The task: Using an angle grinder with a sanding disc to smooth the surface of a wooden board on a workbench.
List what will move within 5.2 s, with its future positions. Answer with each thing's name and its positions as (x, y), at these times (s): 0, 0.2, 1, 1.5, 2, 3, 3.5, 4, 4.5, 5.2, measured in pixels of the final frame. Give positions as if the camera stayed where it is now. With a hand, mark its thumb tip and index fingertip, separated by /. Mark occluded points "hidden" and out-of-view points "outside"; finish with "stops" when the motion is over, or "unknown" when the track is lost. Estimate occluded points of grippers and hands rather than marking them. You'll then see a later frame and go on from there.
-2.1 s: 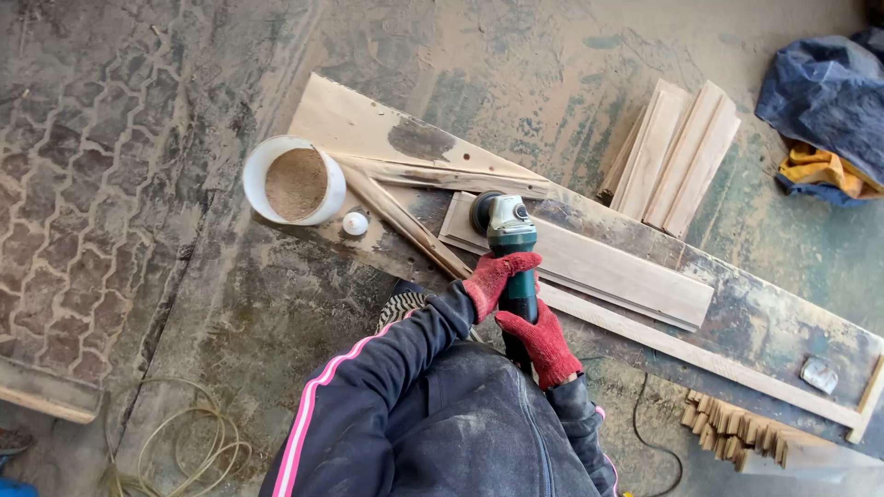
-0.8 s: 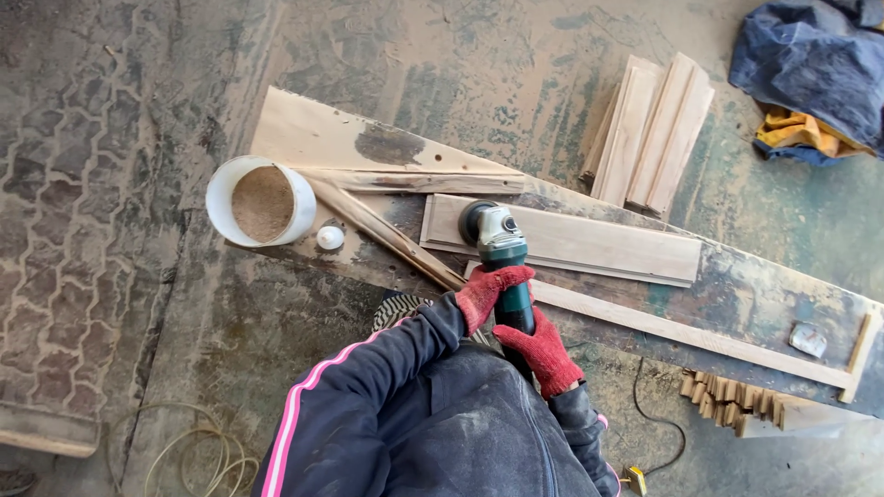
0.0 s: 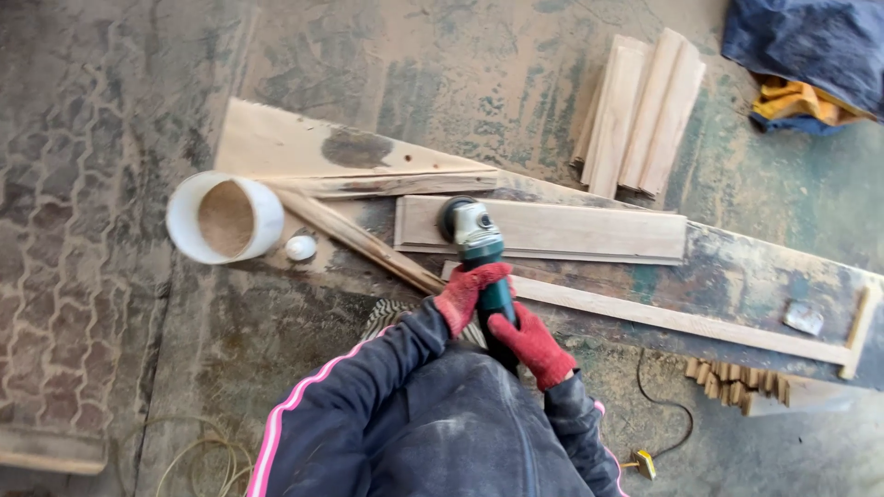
teal angle grinder with sanding disc: (485, 262) (459, 266) (470, 268) (505, 260) (508, 259) (510, 267) (558, 276) (489, 268) (508, 246) (440, 241)
left hand: (507, 272)/(502, 266) (487, 274)/(486, 264) (498, 283)/(498, 269) (536, 271)/(516, 265) (538, 270)/(522, 267) (547, 281)/(522, 278) (582, 289)/(566, 284) (521, 285)/(509, 275) (535, 257)/(524, 251) (464, 244)/(455, 243)
right hand: (485, 320)/(494, 317) (604, 254)/(616, 251) (637, 252)/(666, 256) (491, 328)/(530, 288) (481, 324)/(509, 305) (479, 334)/(506, 317) (508, 327)/(535, 324) (466, 338)/(496, 313) (476, 312)/(503, 296) (430, 317)/(458, 262)

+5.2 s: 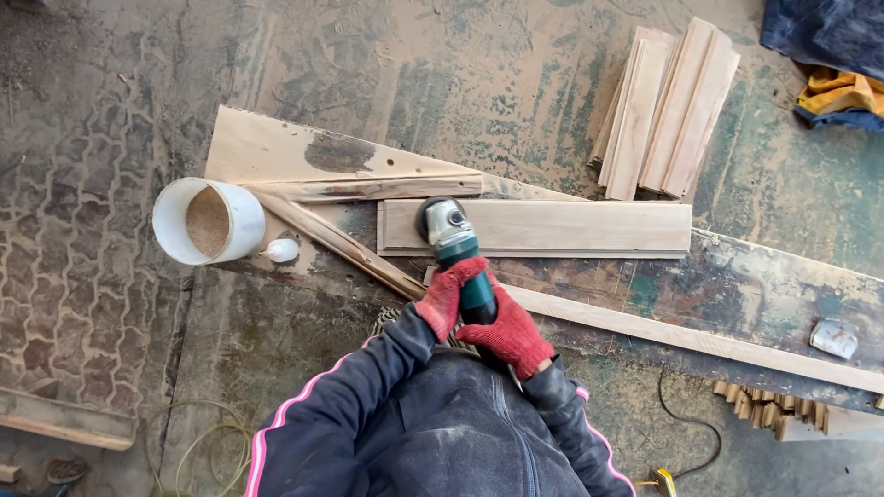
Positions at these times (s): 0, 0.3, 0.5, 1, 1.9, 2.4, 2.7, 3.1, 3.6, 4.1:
teal angle grinder with sanding disc: (461, 257) (465, 254) (478, 261) (500, 259) (483, 282) (505, 289) (468, 285) (471, 288) (518, 293) (475, 278)
left hand: (485, 262)/(477, 259) (494, 263)/(485, 258) (502, 271)/(493, 267) (528, 262)/(514, 261) (512, 281)/(501, 279) (526, 292)/(517, 289) (498, 281)/(487, 280) (505, 287)/(492, 286) (544, 295)/(529, 290) (500, 277)/(493, 277)
right hand: (447, 334)/(479, 279) (448, 331)/(479, 291) (459, 339)/(487, 310) (492, 344)/(517, 308) (491, 368)/(508, 328) (503, 377)/(522, 339) (481, 369)/(496, 329) (481, 371)/(498, 333) (508, 382)/(532, 347) (481, 362)/(501, 327)

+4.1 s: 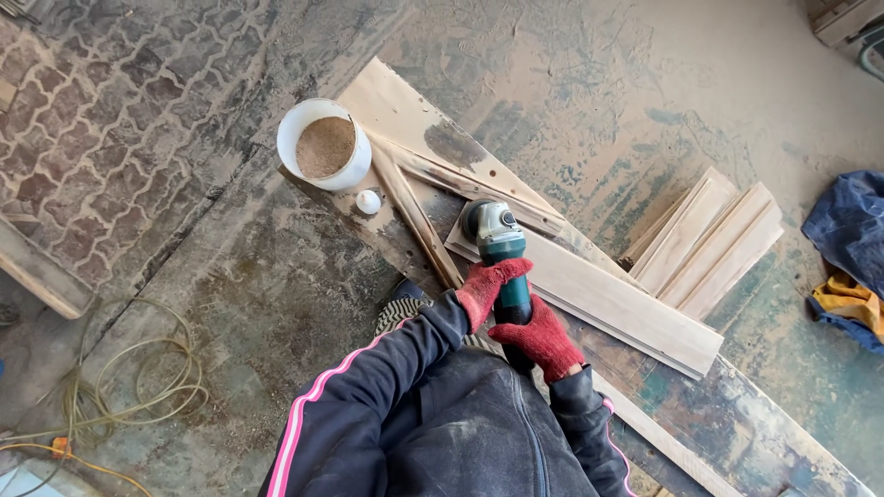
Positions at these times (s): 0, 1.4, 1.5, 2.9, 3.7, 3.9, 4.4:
teal angle grinder with sanding disc: (504, 255) (559, 286) (536, 276) (563, 285) (513, 258) (516, 261) (522, 263)
left hand: (530, 263)/(517, 265) (584, 303)/(568, 296) (559, 291)/(545, 286) (588, 305)/(569, 294) (536, 275)/(524, 269) (539, 274)/(529, 273) (548, 278)/(531, 277)
right hand: (481, 331)/(507, 311) (523, 336)/(542, 332) (504, 331)/(524, 323) (527, 333)/(544, 327) (480, 308)/(502, 300) (482, 312)/(504, 307) (486, 316)/(507, 313)

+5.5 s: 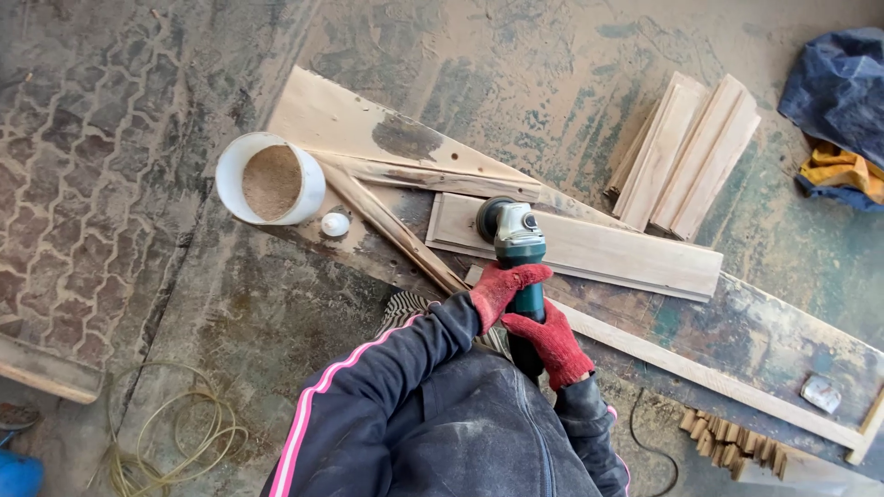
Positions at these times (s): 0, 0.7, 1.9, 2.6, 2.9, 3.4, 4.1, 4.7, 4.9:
teal angle grinder with sanding disc: (521, 260) (493, 252) (489, 261) (586, 261) (585, 265) (566, 265) (523, 246) (606, 254) (592, 253)
left hand: (546, 272)/(535, 267) (523, 262)/(507, 259) (524, 270)/(508, 267) (623, 279)/(605, 270) (611, 280)/(590, 273) (597, 287)/(576, 272) (558, 259)/(540, 252) (643, 271)/(618, 265) (628, 268)/(603, 262)
right hand: (493, 318)/(513, 309) (471, 311)/(492, 301) (472, 326)/(493, 311) (547, 303)/(560, 308) (545, 309)/(559, 313) (528, 314)/(544, 314) (501, 300)/(517, 295) (575, 300)/(584, 307) (565, 305)/(577, 305)

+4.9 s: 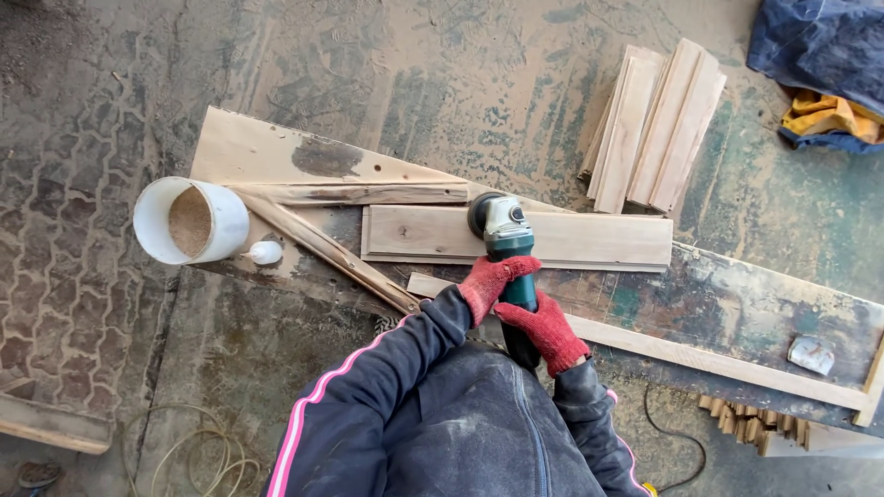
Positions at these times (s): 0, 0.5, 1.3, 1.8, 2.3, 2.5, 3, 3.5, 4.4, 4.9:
teal angle grinder with sanding disc: (511, 253) (544, 255) (551, 251) (560, 250) (497, 250) (535, 245) (543, 255) (531, 258) (488, 252) (558, 259)
left hand: (541, 264)/(526, 260) (572, 267)/(556, 261) (577, 262)/(560, 258) (587, 261)/(570, 255) (527, 256)/(513, 252) (572, 256)/(554, 249) (576, 269)/(560, 259) (569, 270)/(551, 259) (527, 258)/(506, 248) (589, 267)/(571, 262)
right hand: (489, 309)/(510, 306) (516, 308)/(532, 308) (527, 303)/(542, 302) (536, 304)/(551, 304) (491, 311)/(508, 301) (518, 305)/(533, 300) (526, 312)/(540, 310) (513, 319)/(530, 312) (487, 313)/(501, 300) (541, 316)/(554, 313)

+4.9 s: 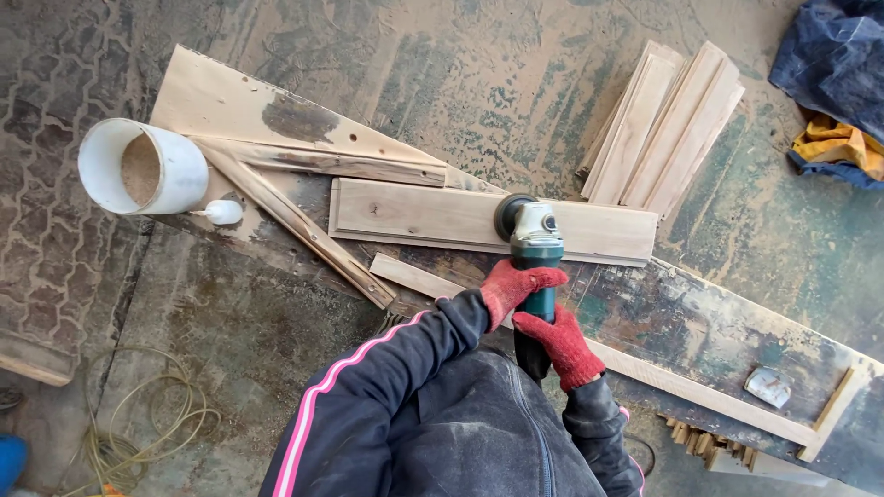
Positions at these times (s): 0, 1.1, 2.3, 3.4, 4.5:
teal angle grinder with sanding disc: (536, 262) (559, 262) (498, 264) (411, 256) (680, 409)
left hand: (564, 276)/(550, 267) (589, 286)/(573, 270) (522, 288)/(510, 271) (434, 271)/(431, 260) (659, 474)/(663, 405)
right hand: (508, 318)/(525, 316) (516, 304)/(529, 308) (461, 313)/(476, 312) (397, 318)/(416, 302) (628, 471)/(643, 427)

